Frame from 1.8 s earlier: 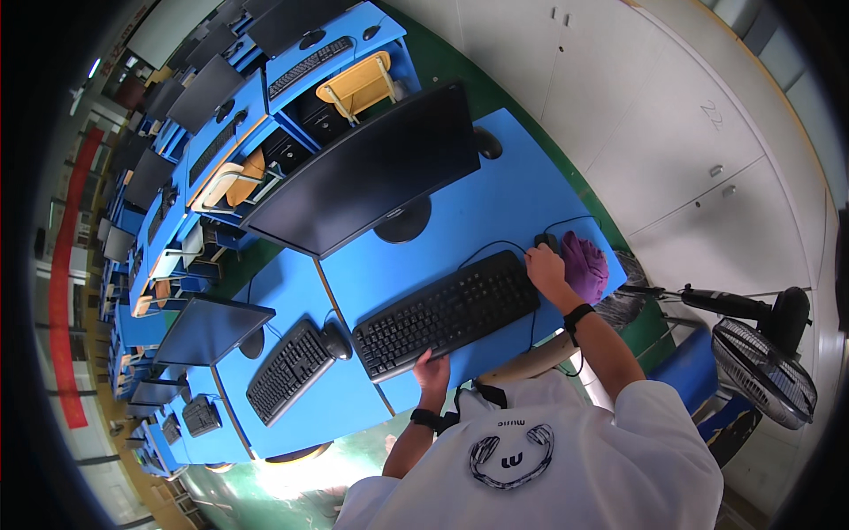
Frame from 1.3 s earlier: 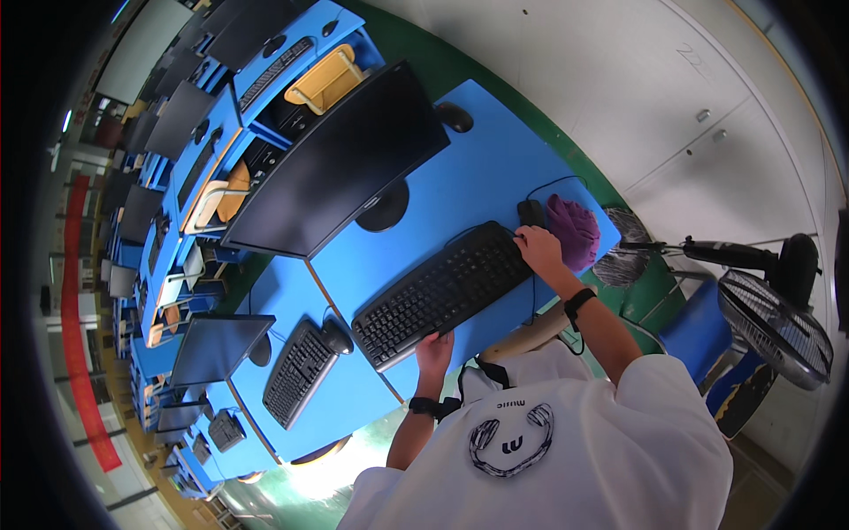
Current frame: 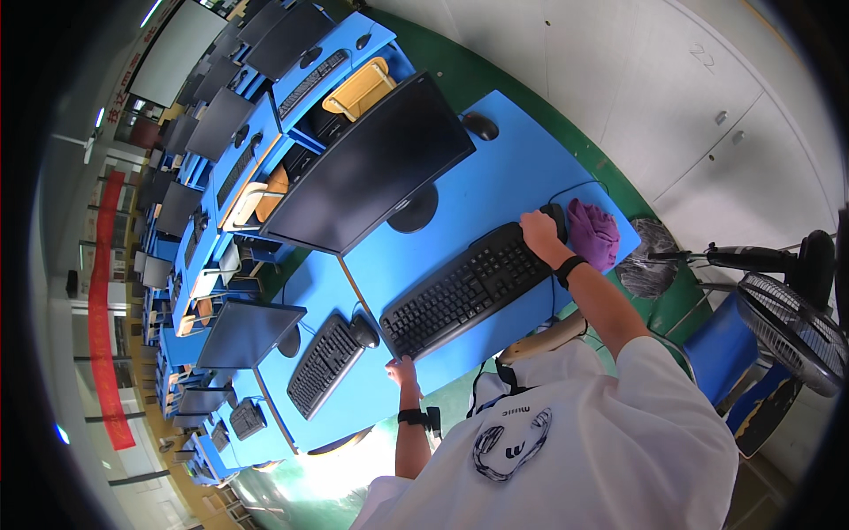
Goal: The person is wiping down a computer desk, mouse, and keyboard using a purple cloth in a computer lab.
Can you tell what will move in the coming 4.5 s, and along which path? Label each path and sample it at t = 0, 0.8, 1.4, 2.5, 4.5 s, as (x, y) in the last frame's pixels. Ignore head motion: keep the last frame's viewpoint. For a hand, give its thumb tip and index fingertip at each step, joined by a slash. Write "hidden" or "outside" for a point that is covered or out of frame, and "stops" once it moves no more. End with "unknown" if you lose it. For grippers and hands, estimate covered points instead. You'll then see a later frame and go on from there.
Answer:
purple cloth: (593, 235) (593, 235) (593, 235) (590, 248) (368, 379)
black wired mouse: (556, 220) (556, 220) (548, 220) (549, 237) (549, 237)
left hand: (404, 358)/(396, 361) (410, 359)/(403, 356) (408, 362)/(403, 356) (466, 420)/(466, 415) (340, 432)/(343, 429)
right hand: (524, 222)/(526, 222) (526, 223)/(528, 223) (544, 234)/(547, 210) (596, 260)/(589, 239) (381, 387)/(376, 372)

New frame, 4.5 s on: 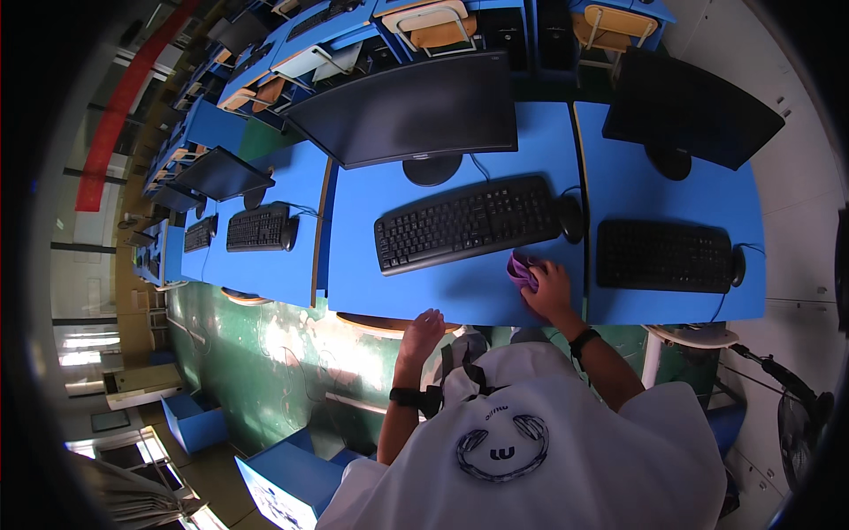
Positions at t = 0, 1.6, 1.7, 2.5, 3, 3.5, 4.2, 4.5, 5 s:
black keyboard: (466, 223) (454, 215) (453, 214) (457, 220) (457, 222) (447, 220) (414, 225) (411, 227) (417, 220)
purple cloth: (523, 270) (535, 286) (535, 286) (535, 286) (535, 286) (535, 286) (535, 283) stops
black wired mouse: (570, 219) (570, 219) (570, 213) (602, 194) (617, 199) stops
left hand: (425, 313)/(429, 309) (386, 248)/(386, 241) (385, 249)/(381, 244) (366, 260)/(375, 253) (366, 263)/(376, 255) (368, 243)/(376, 235) (374, 234)/(395, 224) (385, 239)/(400, 229) (378, 237)/(386, 226)
right hand: (527, 287)/(532, 269) (555, 255)/(562, 239) (566, 247)/(570, 231) (595, 210)/(612, 191) (579, 200)/(584, 186) (554, 222)/(547, 228) (524, 252)/(520, 248) (520, 252)/(515, 248) (532, 301)/(552, 272)

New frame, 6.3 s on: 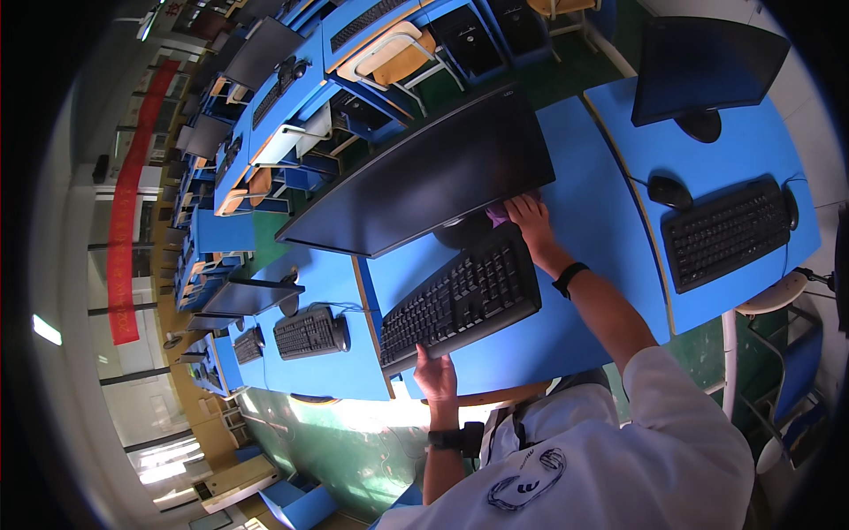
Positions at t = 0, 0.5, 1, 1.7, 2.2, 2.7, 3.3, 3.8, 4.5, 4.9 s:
black keyboard: (460, 298) (437, 296) (422, 304) (415, 314) (412, 316) (407, 322) (403, 332) (395, 333) (409, 329) (410, 335)
purple cloth: (499, 212) (432, 252) (421, 251) (409, 255) (391, 286) (390, 275) (397, 365) (397, 367) (415, 368) (404, 383)
left hand: (416, 349)/(421, 336) (408, 329)/(414, 318) (415, 333)/(419, 329) (417, 341)/(418, 333) (417, 342)/(416, 336) (416, 347)/(417, 341) (415, 345)/(414, 342) (400, 346)/(397, 342) (422, 340)/(422, 341) (427, 347)/(426, 349)
right hand: (512, 229)/(509, 203) (448, 303)/(447, 276) (420, 260)/(424, 236) (416, 260)/(408, 235) (406, 316)/(391, 296) (399, 290)/(390, 268) (398, 361)/(385, 336) (400, 369)/(385, 345) (430, 368)/(416, 357) (424, 386)/(405, 379)

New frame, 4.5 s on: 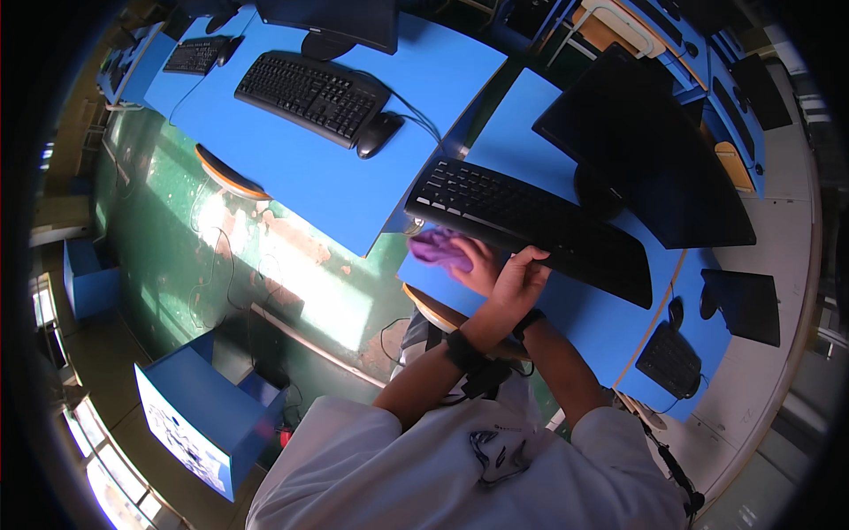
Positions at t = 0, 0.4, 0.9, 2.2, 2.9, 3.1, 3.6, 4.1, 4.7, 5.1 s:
black keyboard: (533, 228) (523, 232) (552, 240) (542, 242) (558, 258) (567, 260) (541, 236) (544, 239) (540, 230) (546, 229)
purple cloth: (438, 249) (408, 255) (511, 306) hidden (614, 369) (614, 384) (454, 253) (538, 320) (600, 371) (600, 343)
left hand: (542, 252)/(535, 250) (533, 260)/(526, 259) (536, 265)/(538, 256) (505, 275)/(500, 265) (519, 265)/(524, 253) (529, 271)/(531, 259) (527, 266)/(526, 261) (514, 247)/(518, 236) (495, 236)/(499, 226) (493, 238)/(497, 228)
right hand: (452, 262)/(455, 241) (425, 275)/(419, 252) (509, 330)/(511, 309) (443, 270)/(457, 251) (600, 371)/(612, 364) (600, 389)/(613, 381) (460, 284)/(462, 263) (491, 245)/(500, 239) (604, 370)/(617, 368) (596, 345)/(612, 342)

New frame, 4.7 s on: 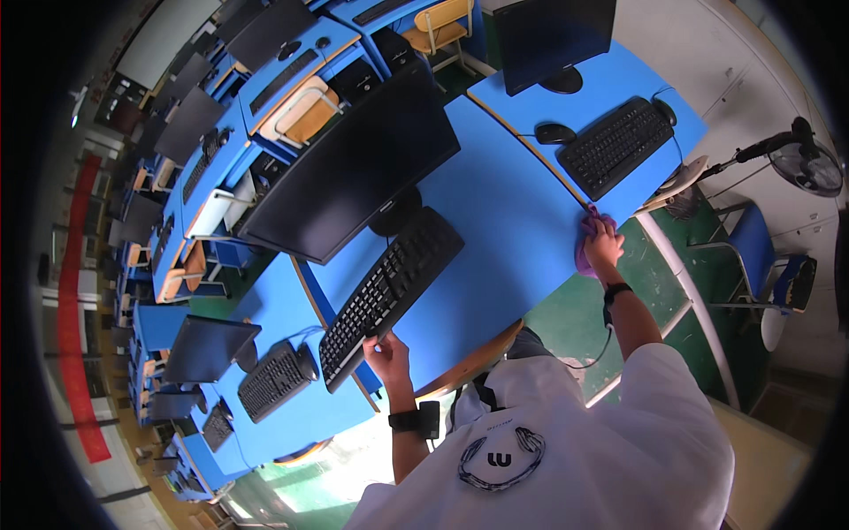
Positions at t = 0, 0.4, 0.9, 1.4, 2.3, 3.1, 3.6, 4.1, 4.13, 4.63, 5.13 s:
black keyboard: (390, 294) (391, 288) (401, 287) (393, 284) (403, 263) (393, 286) (387, 289) (385, 281) (385, 281) (402, 278) (429, 274)
purple cloth: (592, 242) (538, 250) (442, 261) (346, 274) (566, 204) (452, 300) (350, 286) (483, 208) (494, 205) (608, 335) (613, 360)
left hand: (376, 335)/(373, 327) (374, 338)/(372, 330) (409, 320)/(405, 320) (398, 319)/(392, 315) (374, 312)/(373, 307) (389, 307)/(385, 305) (382, 319)/(380, 313) (372, 319)/(375, 313) (370, 319)/(374, 313) (394, 309)/(392, 304) (441, 300)/(440, 301)
right hand: (591, 239)/(597, 220) (539, 254)/(543, 234) (398, 327)/(386, 307) (366, 300)/(355, 285) (565, 211)/(563, 196) (454, 298)/(439, 283) (369, 291)/(360, 285) (479, 214)/(480, 200) (490, 209)/(492, 196) (611, 318)/(615, 315) (604, 348)/(613, 343)

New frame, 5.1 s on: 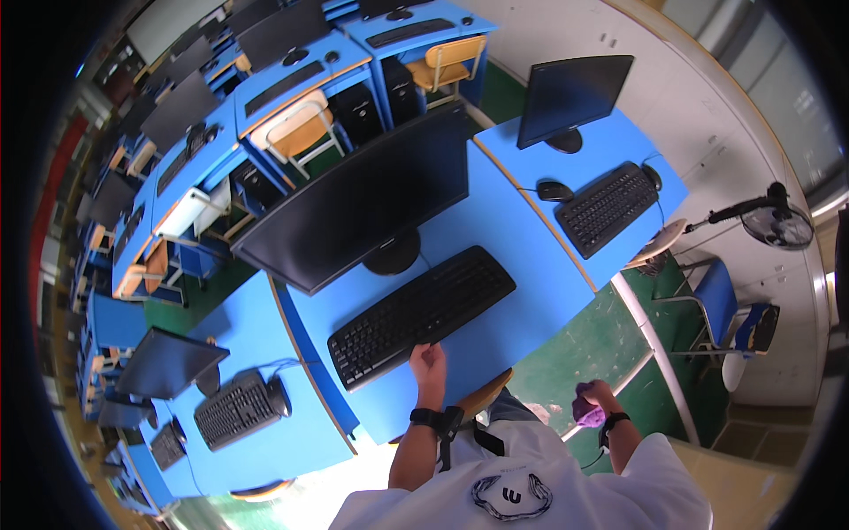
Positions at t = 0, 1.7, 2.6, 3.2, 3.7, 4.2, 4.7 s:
black keyboard: (421, 317) (405, 295) (411, 308) stops
purple cloth: (588, 405) (618, 366) (541, 295) (541, 295) (541, 295) (541, 295) (539, 320)
black wired mouse: (554, 191) (554, 191) (554, 191) (535, 185) (528, 218) (513, 255) (514, 258)
left hand: (431, 345)/(431, 345) (358, 362)/(335, 363) (515, 400)/(510, 401) (532, 419)/(529, 422) (513, 441)/(513, 441) (497, 472)/(499, 469) (468, 484)/(472, 482)
right hand: (580, 395)/(587, 389) (613, 354)/(616, 344) (525, 258)/(520, 249) (539, 190)/(534, 174) (518, 226)/(530, 217) (523, 270)/(528, 245) (547, 319)/(539, 303)

